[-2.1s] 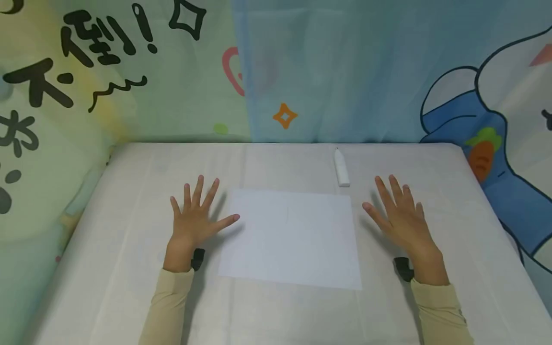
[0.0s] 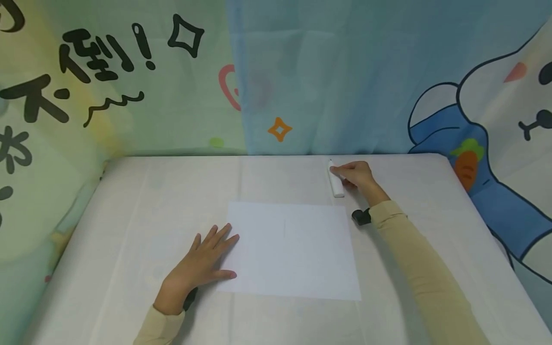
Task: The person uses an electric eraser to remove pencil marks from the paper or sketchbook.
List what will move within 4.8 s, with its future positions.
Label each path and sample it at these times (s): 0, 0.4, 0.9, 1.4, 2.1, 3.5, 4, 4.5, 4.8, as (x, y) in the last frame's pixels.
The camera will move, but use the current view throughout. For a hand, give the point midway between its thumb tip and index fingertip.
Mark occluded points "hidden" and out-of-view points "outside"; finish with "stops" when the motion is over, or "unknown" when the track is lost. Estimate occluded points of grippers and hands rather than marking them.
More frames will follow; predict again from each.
white electric eraser: (336, 180) (336, 180) (335, 181) (335, 182) (343, 172) (333, 195) (323, 209) (311, 210) (309, 211)
right hand: (350, 170) (349, 172) (343, 173) (343, 175) (351, 166) (342, 194) (332, 207) (320, 208) (318, 209)

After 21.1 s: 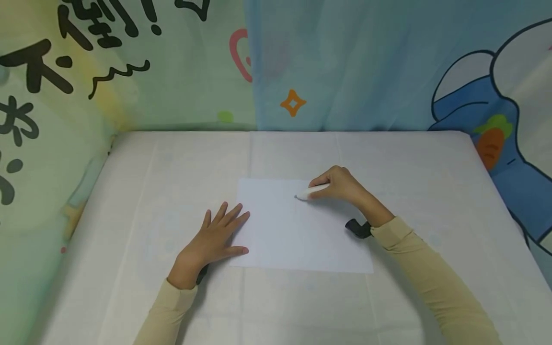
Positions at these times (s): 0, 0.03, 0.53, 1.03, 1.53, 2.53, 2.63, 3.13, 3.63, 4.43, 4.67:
white electric eraser: (315, 192) (315, 192) (315, 194) (316, 191) (316, 193) (316, 204) stops
right hand: (325, 191) (325, 191) (326, 193) (326, 190) (327, 192) (327, 203) stops

